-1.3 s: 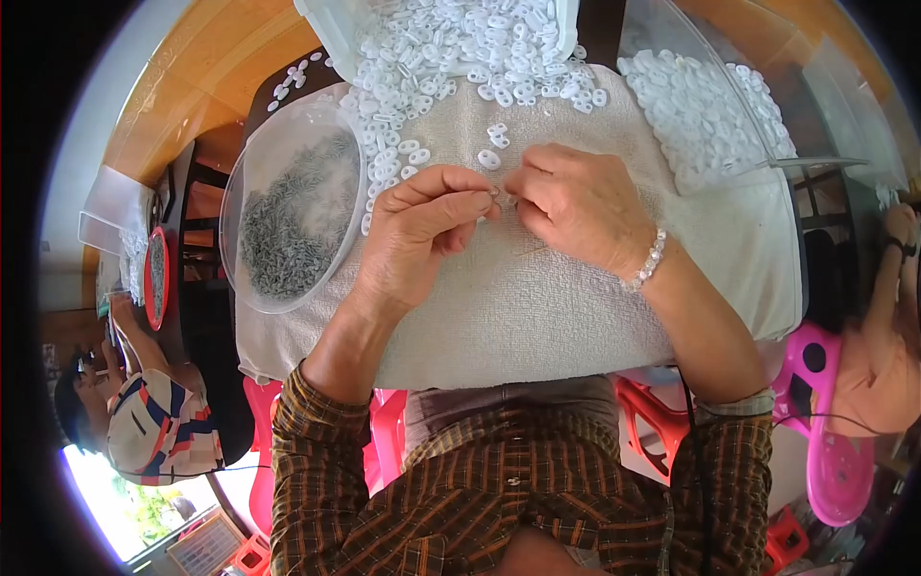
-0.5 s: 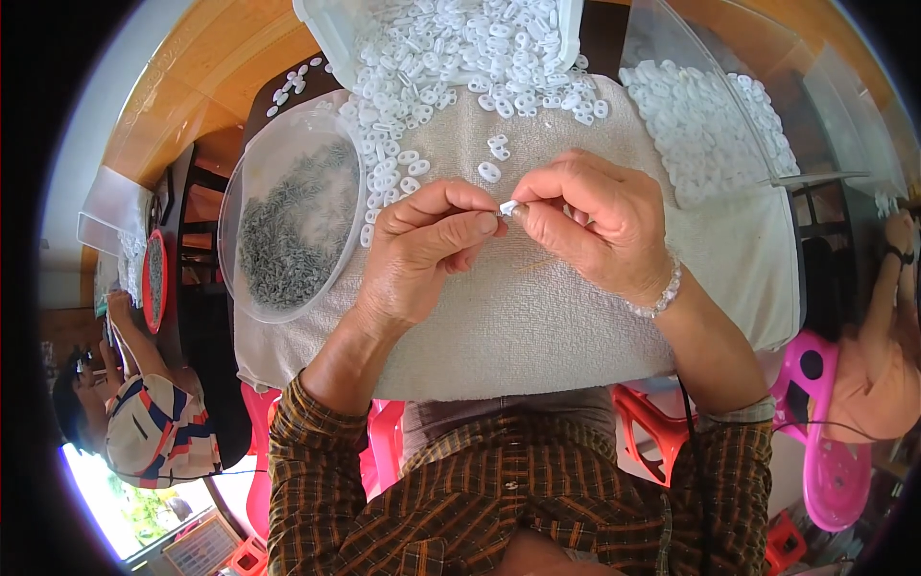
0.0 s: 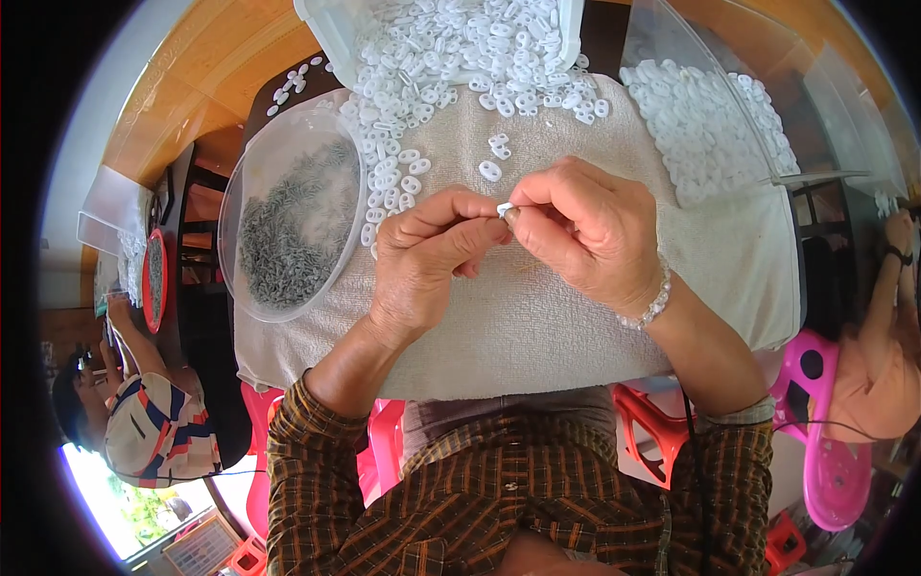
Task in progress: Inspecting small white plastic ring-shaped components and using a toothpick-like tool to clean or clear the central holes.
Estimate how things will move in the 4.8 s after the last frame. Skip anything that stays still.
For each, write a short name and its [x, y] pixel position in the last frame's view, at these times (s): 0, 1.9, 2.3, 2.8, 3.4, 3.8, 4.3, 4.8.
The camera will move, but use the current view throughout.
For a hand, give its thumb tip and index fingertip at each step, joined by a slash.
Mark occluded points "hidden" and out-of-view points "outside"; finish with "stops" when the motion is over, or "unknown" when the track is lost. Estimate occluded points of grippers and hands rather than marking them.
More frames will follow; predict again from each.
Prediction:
small white plastic cord-lock plunger: [505, 209] [536, 186] [538, 201] [532, 201] [530, 212] [524, 216] stops
white oval two-hole plastic shell: hidden [484, 224] [501, 217] [508, 214] [501, 220] stops
tiny metal spring: hidden [521, 194] [523, 210] [522, 209] [517, 218] [516, 223] [515, 221] hidden
left hand: [492, 222]/[499, 216] [480, 223]/[482, 211] [488, 218]/[498, 196] stops
right hand: [522, 210]/[527, 198] [551, 184]/[553, 183] [551, 198]/[552, 195] [545, 196]/[550, 195] [550, 208]/[556, 207] stops

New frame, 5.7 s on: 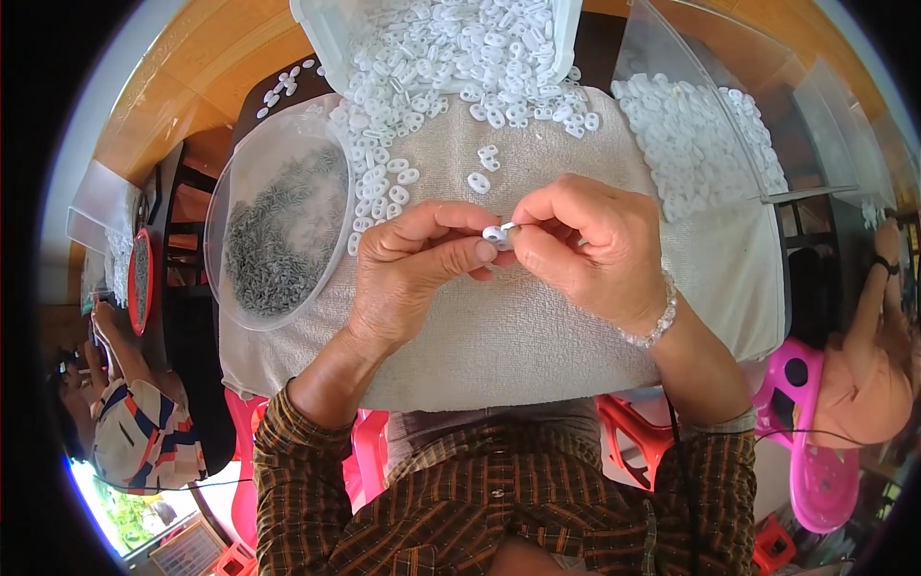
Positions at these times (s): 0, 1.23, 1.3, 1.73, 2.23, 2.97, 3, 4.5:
small white plastic cord-lock plunger: [508, 228] [493, 207] [493, 208] [490, 207] stops
white oval two-hole plastic shell: [495, 236] [487, 220] [486, 220] [485, 220] [481, 225] stops
left hand: [481, 244]/[488, 219] [465, 221]/[477, 193] [463, 221]/[474, 192] [463, 222]/[472, 190] [460, 225]/[467, 191] [460, 226]/[465, 187] [460, 226]/[464, 188] [454, 221]/[454, 181]
right hand: [525, 227]/[529, 222] [511, 226]/[498, 189] [510, 225]/[497, 188] [504, 223]/[493, 186] [502, 227]/[490, 191] stops

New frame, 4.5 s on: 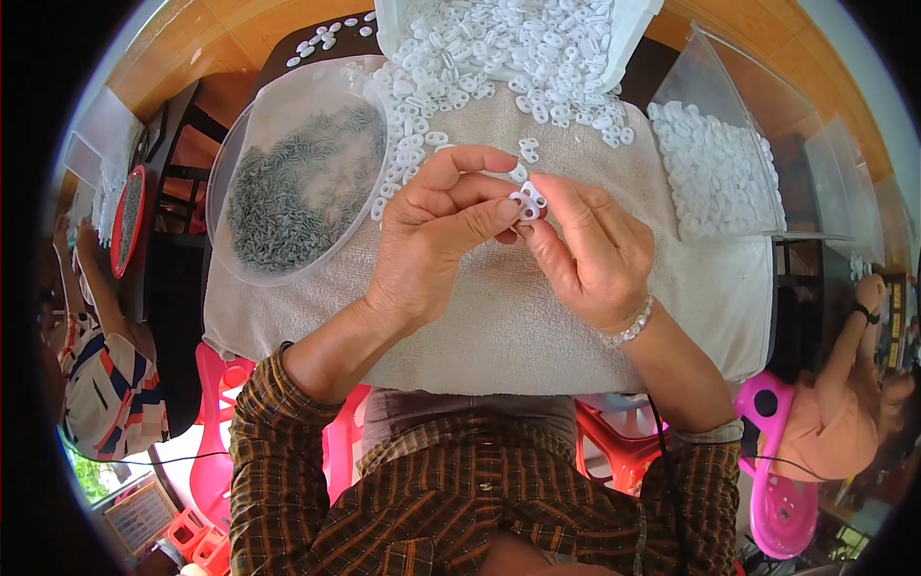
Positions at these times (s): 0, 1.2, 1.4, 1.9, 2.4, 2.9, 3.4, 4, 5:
small white plastic cord-lock plunger: [534, 197] [548, 205] stops
white oval two-hole plastic shell: [524, 206] [539, 218] [542, 220] [545, 217] [538, 215] stops
left hand: [502, 201]/[507, 162] [516, 210]/[532, 181] [517, 213]/[533, 181] [523, 215]/[539, 184] [522, 214]/[533, 178] [527, 221]/[538, 192] [527, 214]/[540, 213] [525, 210]/[544, 207] [523, 225]/[539, 202]
right hand: [536, 216]/[544, 176] [571, 212]/[563, 198] stops

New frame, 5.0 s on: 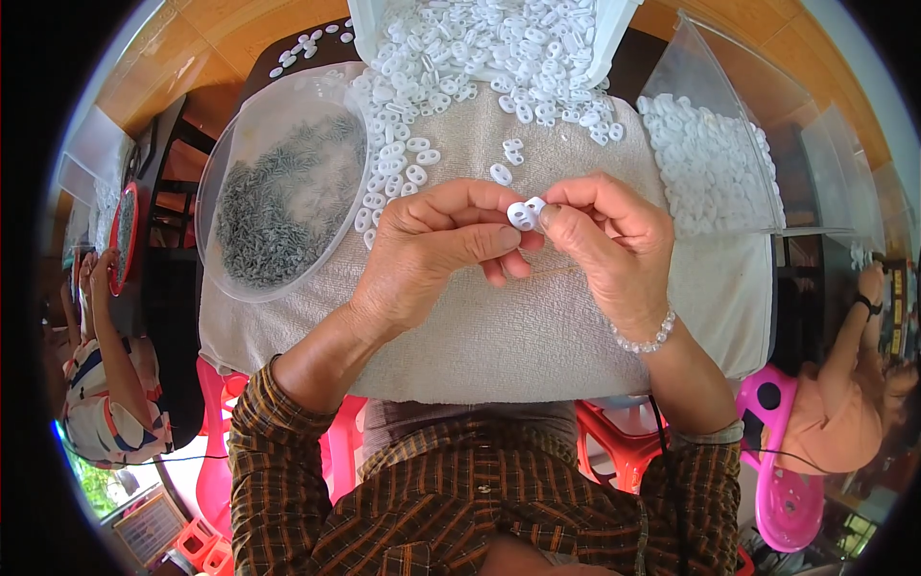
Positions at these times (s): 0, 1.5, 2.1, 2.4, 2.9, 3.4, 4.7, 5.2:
small white plastic cord-lock plunger: [537, 209] [530, 216] [531, 215] [529, 224] [532, 230] [536, 223] [519, 222] [527, 217]
white oval two-hole plastic shell: [521, 216] [515, 217] [517, 218] [511, 220] [518, 226] [519, 216] [493, 212] [483, 194]
left hand: [507, 232]/[522, 207] [502, 221]/[518, 206] [503, 227]/[519, 204] [494, 231]/[508, 200] [497, 241]/[514, 212] [499, 227]/[512, 191] [474, 223]/[488, 188] [461, 203]/[480, 173]
right hand: [551, 213]/[547, 207] [557, 222]/[547, 216] [555, 220]/[550, 216] [550, 205]/[538, 233] [552, 217]/[539, 225] [549, 220]/[540, 218] [529, 229]/[528, 226] [537, 224]/[534, 223]

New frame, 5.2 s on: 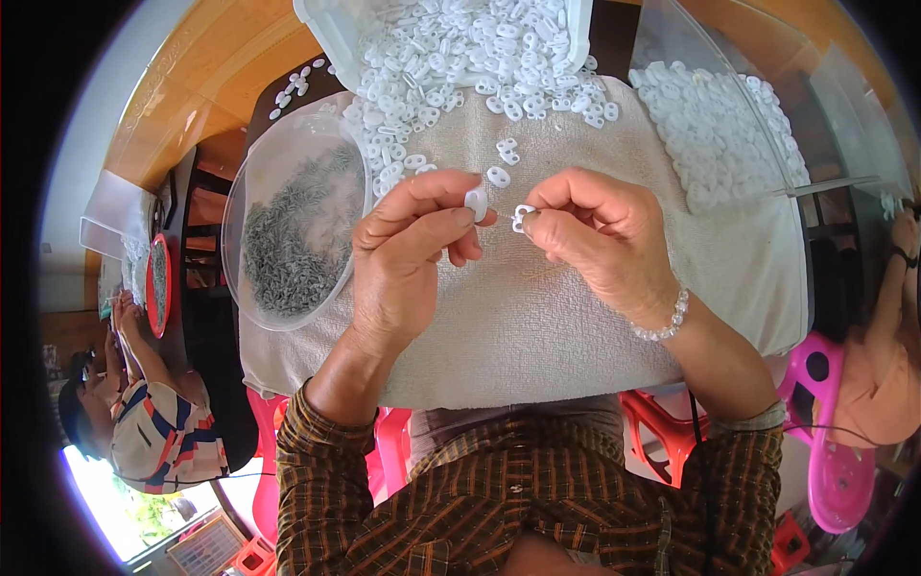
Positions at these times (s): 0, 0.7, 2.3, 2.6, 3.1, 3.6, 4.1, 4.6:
small white plastic cord-lock plunger: [522, 219] [517, 213] [556, 228] [550, 228] [547, 231] [546, 230] [545, 230] [536, 228]
white oval two-hole plastic shell: [476, 203] hidden [509, 226] [509, 225] [514, 226] stops
tiny metal spring: hidden [505, 218] [536, 227] [530, 230] [531, 233] [532, 232] [535, 232] hidden
left hand: [456, 215]/[469, 183] [494, 226]/[499, 213] [495, 219]/[519, 213] [498, 224]/[518, 205] [502, 228]/[521, 208] [500, 231]/[516, 206] [508, 246]/[520, 205] [511, 253]/[518, 210]
right hand: [533, 224]/[531, 223] [528, 222]/[533, 217] [570, 223]/[578, 222] [562, 225]/[572, 228] [559, 228]/[572, 229] [562, 227]/[572, 230] [559, 226]/[568, 233] [549, 228]/[558, 232]

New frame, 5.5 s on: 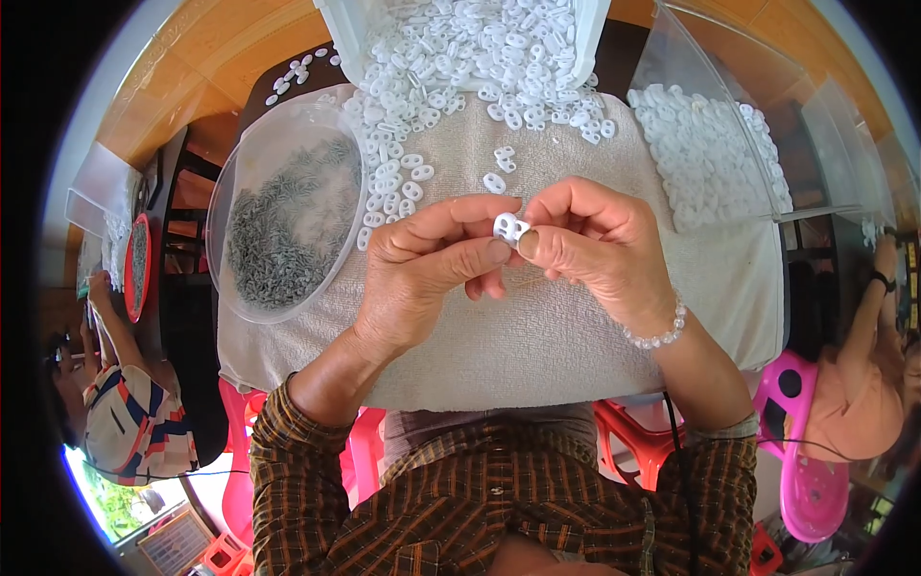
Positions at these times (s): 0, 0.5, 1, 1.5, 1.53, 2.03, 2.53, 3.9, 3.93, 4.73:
small white plastic cord-lock plunger: [520, 232] [524, 256] [528, 249] [527, 258] [527, 256] [520, 264] [519, 233] [782, 127] [771, 120] hidden
white oval two-hole plastic shell: [507, 228] [511, 246] [513, 238] [514, 247] [514, 245] [509, 257] [508, 229] [781, 122] [770, 116] hidden
left hand: [498, 248]/[508, 204] [507, 265]/[505, 179] [500, 248]/[507, 181] [501, 257]/[509, 187] [501, 258]/[509, 186] [499, 268]/[505, 193] [498, 249]/[495, 170] [779, 142]/[777, 108] [772, 134]/[772, 100] [469, 277]/[477, 264]
right hand: [530, 239]/[532, 235] [540, 267]/[496, 228] [540, 257]/[495, 224] [529, 268]/[505, 234] [528, 266]/[506, 233] [519, 279]/[502, 240] [524, 243]/[524, 228] [677, 327]/[676, 322] [707, 328]/[702, 326] [838, 316]/[837, 312]

